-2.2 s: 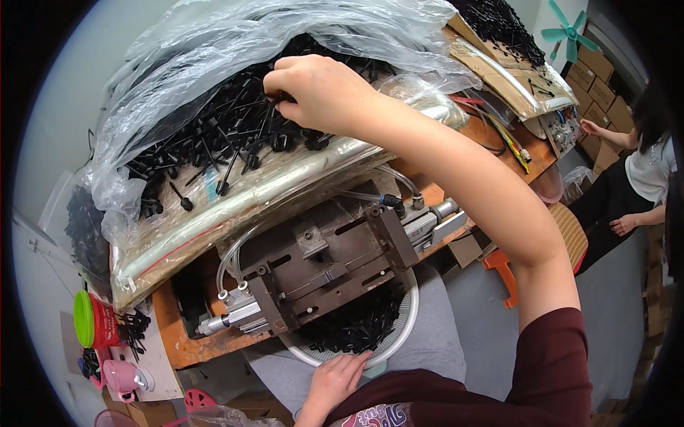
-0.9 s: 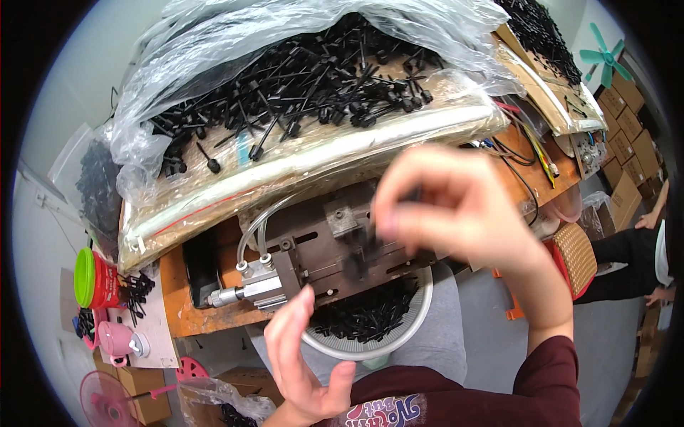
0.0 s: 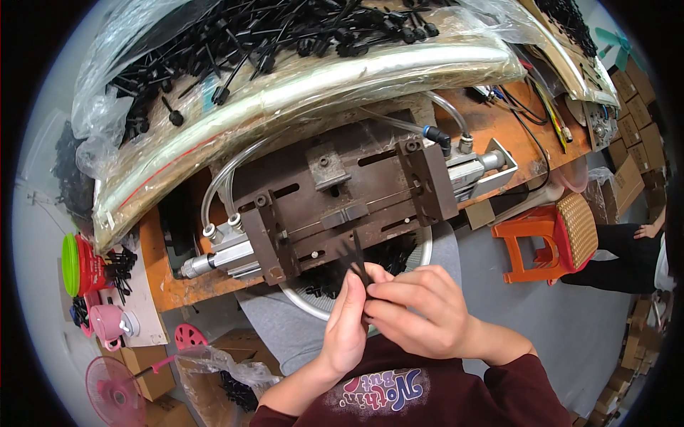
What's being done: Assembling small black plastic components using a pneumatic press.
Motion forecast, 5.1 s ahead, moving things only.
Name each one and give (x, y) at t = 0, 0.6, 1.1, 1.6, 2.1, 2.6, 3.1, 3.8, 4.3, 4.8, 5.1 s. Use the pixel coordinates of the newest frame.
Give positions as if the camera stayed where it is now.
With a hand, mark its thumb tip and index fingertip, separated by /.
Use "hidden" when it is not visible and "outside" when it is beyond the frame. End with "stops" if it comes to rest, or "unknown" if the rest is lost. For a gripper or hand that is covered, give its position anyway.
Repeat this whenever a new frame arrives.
bunch of black plastic applicator stems: (360, 272) (315, 304) (315, 298) (306, 299) (261, 311) (290, 310) (299, 307) (320, 292) (312, 295) (319, 274) (317, 264)
black plastic applicator stem: hidden (341, 209) (341, 208) (339, 224) hidden hidden hidden hidden hidden hidden hidden
black plastic applicator stem: hidden hidden hidden hidden hidden hidden hidden (350, 211) (342, 205) (333, 214) hidden
left hand: (355, 275)/(379, 277) (306, 302)/(328, 302) (312, 297)/(329, 294) (310, 296)/(329, 291) (257, 316)/(292, 298) (234, 319)/(311, 289) (235, 302)/(323, 277) (354, 326)/(323, 249) (321, 328)/(295, 288) (329, 308)/(326, 288) (332, 298)/(330, 279)
right hand: (385, 317)/(378, 301) (375, 270)/(369, 255) (379, 270)/(371, 256) (369, 327)/(349, 321) (377, 274)/(374, 259) (377, 265)/(371, 255) (364, 281)/(362, 268) (379, 276)/(374, 260) (373, 275)/(369, 262) (353, 279)/(352, 267) (356, 349)/(357, 328)

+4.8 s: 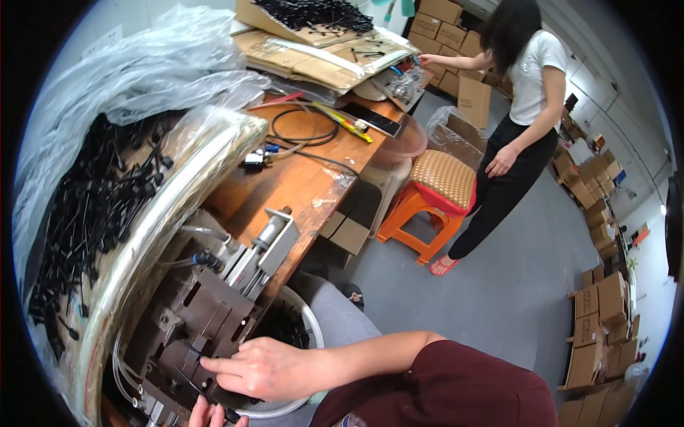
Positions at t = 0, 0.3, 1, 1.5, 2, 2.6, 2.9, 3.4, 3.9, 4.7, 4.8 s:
bunch of black plastic applicator stems: (208, 397) (200, 392) (200, 340) (199, 339) (199, 339) hidden hidden hidden hidden hidden hidden
bunch of black plastic applicator stems: hidden hidden hidden hidden hidden (148, 176) (153, 172) (169, 156) (166, 154) (165, 129) (164, 126)
left hand: (235, 414)/(217, 404) (230, 408)/(213, 398) (244, 374)/(229, 366) (243, 374)/(229, 366) (244, 374)/(230, 366) (312, 406)/(293, 388) (314, 407)/(288, 383) stops
right hand: (239, 386)/(233, 377) outside/(279, 414) (306, 405)/(302, 401) (298, 397)/(289, 394) (276, 399)/(266, 388) (151, 193)/(146, 154) (152, 187)/(149, 163) (168, 159)/(154, 146) (163, 157)/(154, 143) (159, 131)/(154, 125) (158, 137)/(153, 130)

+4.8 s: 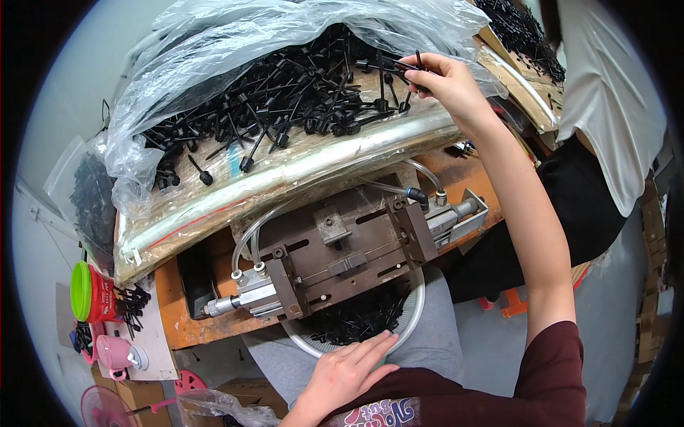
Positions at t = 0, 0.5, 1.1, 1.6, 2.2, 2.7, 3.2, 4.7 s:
bunch of black plastic applicator stems: (415, 72) (432, 75) (389, 206) (414, 251) (418, 273) (407, 275) (397, 284) (410, 287)
black plastic applicator stem: hidden hidden hidden (352, 305) (349, 259) (348, 257) hidden hidden
black plastic applicator stem: hidden hidden hidden hidden hidden hidden (374, 280) (354, 271)
left hand: (394, 368)/(392, 336) (396, 383)/(390, 339) (357, 331)/(322, 291) (365, 349)/(352, 326) (366, 306)/(361, 291) (372, 308)/(363, 290) (386, 326)/(385, 309) (372, 327)/(368, 305)
right hand: (407, 77)/(400, 68) (424, 62)/(412, 59) (406, 197)/(387, 189) (423, 255)/(404, 240) (422, 278)/(406, 255) (411, 282)/(396, 253) (389, 289)/(383, 259) (407, 281)/(388, 287)

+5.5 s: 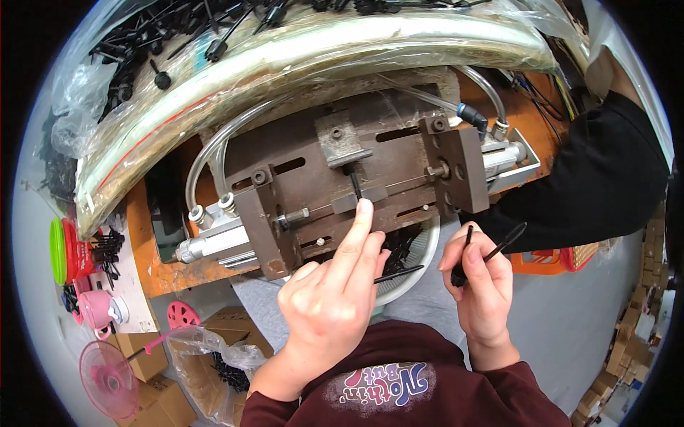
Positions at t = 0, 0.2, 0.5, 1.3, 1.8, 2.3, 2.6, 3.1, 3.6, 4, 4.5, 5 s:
bunch of black plastic applicator stems: (476, 256) (465, 255) (434, 259) (314, 313) (364, 350) (391, 289) (390, 293) (385, 297) (384, 290) (327, 301) (360, 394) (361, 395)
black plastic applicator stem: (502, 243) (491, 233) (469, 249) (457, 257) (380, 237) (359, 186) (359, 187) hidden hidden hidden hidden hidden
black plastic applicator stem: hidden hidden hidden hidden hidden hidden hidden hidden hidden (412, 295) (414, 327) (415, 318)
left hand: (378, 259)/(371, 242) (397, 282)/(386, 260) (408, 298)/(393, 277) (347, 301)/(368, 303) (391, 301)/(388, 275) (380, 260)/(373, 238) (379, 260)/(373, 238) (390, 298)/(395, 275) (408, 297)/(382, 277) (368, 307)/(373, 274) (402, 373)/(411, 348) unknown
right hand: (470, 246)/(443, 254) (461, 247)/(434, 254) (434, 252)/(411, 261) (466, 243)/(403, 261) (422, 252)/(378, 219) (462, 269)/(431, 255) (412, 320)/(421, 283) (415, 276)/(413, 261) (411, 286)/(412, 269) (445, 249)/(427, 249) (459, 234)/(437, 239) (444, 249)/(422, 259)

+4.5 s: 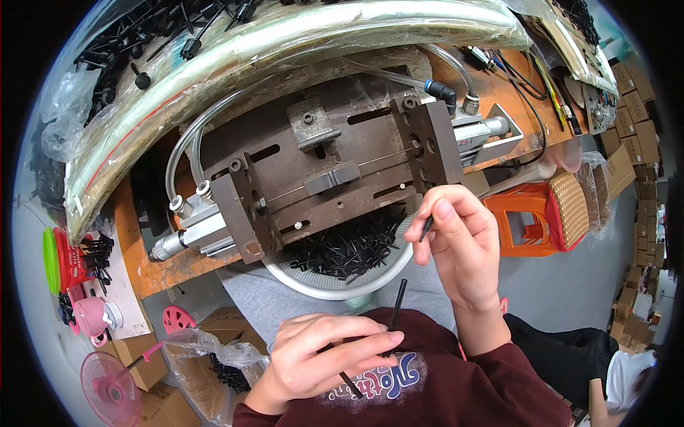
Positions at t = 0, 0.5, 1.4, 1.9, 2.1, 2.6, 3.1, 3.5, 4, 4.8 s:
bunch of black plastic applicator stems: (347, 379) (349, 380) (351, 381) (350, 377) (348, 378) (347, 379) (342, 381) (338, 377) (249, 391) (115, 293)
black plastic applicator stem: (398, 306) (398, 297) (399, 280) (401, 273) (398, 273) (397, 276) (390, 270) (373, 271) (241, 337) hidden
right hand: (436, 207)/(414, 214) (421, 223)/(400, 235) (414, 231)/(392, 237) (416, 231)/(395, 235) (411, 236)/(391, 239) (409, 248)/(388, 252) (427, 228)/(371, 240) (382, 245)/(359, 252) unknown

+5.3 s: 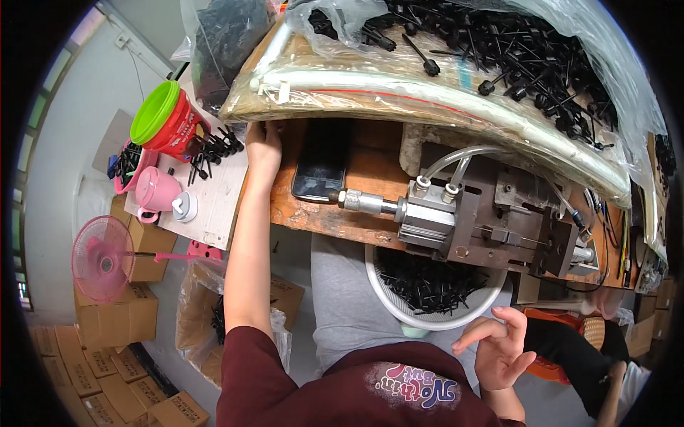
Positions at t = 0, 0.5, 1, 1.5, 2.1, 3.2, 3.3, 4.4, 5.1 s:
white round basket of black parts: (433, 280) (433, 280) (433, 280) (433, 280) (433, 280) (430, 279) (428, 278) (515, 283) (515, 283)
left hand: (269, 114)/(273, 113) (264, 125)/(258, 117) outside unknown
right hand: (541, 355)/(492, 307) (558, 375)/(517, 303) unknown

